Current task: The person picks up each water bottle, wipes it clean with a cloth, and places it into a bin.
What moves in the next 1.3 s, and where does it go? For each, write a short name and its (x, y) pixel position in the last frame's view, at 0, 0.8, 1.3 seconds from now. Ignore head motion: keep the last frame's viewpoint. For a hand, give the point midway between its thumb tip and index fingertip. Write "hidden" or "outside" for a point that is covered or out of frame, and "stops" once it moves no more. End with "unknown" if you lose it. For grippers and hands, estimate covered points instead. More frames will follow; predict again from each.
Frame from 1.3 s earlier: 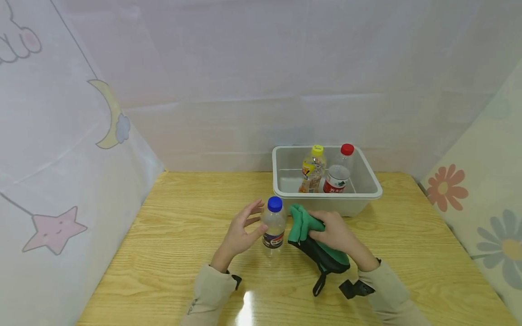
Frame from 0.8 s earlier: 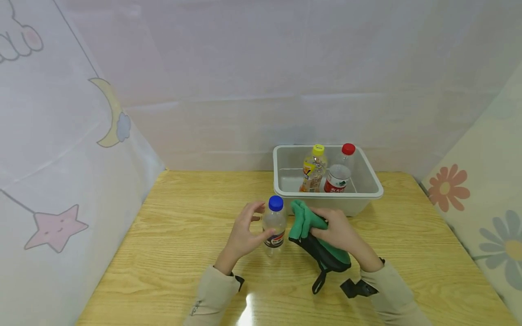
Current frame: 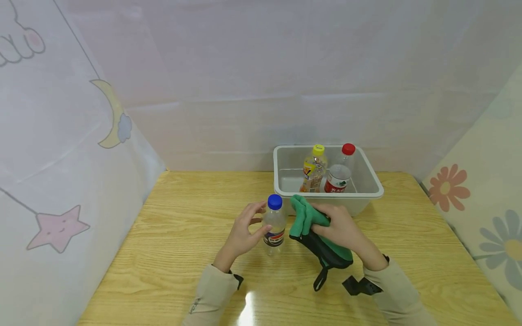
green and black cloth: (321, 235) (311, 232) (308, 232)
right hand: (316, 216) (304, 213) (301, 214)

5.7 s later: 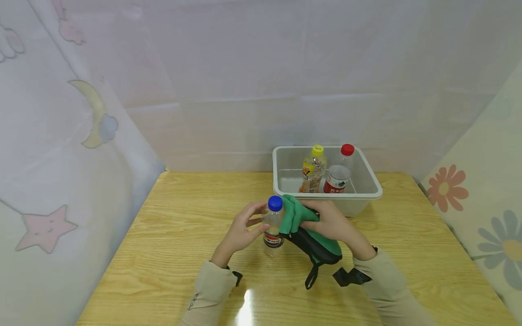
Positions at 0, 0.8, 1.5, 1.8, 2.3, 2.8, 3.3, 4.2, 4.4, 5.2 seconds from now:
green and black cloth: (310, 233) (304, 235) (304, 242) (304, 244) (305, 247) (315, 248) (330, 250) (339, 256) (336, 259) (332, 260)
right hand: (302, 214) (297, 218) (296, 225) (296, 228) (295, 230) (306, 230) (322, 232) (333, 240) (331, 242) (339, 231)

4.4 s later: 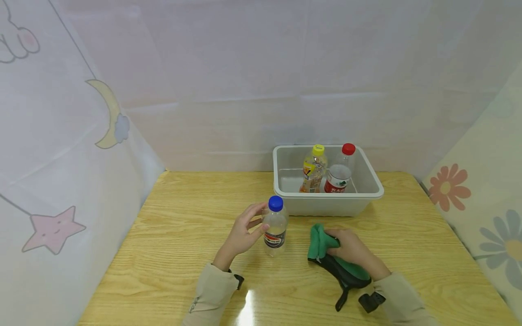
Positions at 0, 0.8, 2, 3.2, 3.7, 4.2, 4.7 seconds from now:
clear Pepsi bottle with blue cap: (275, 226) (275, 227) (275, 226) (276, 225) (277, 215) (282, 195) (288, 172)
left hand: (274, 215) (274, 215) (274, 215) (276, 216) (276, 206) (280, 183) (285, 156)
right hand: (332, 242) (340, 231) (367, 197) stops

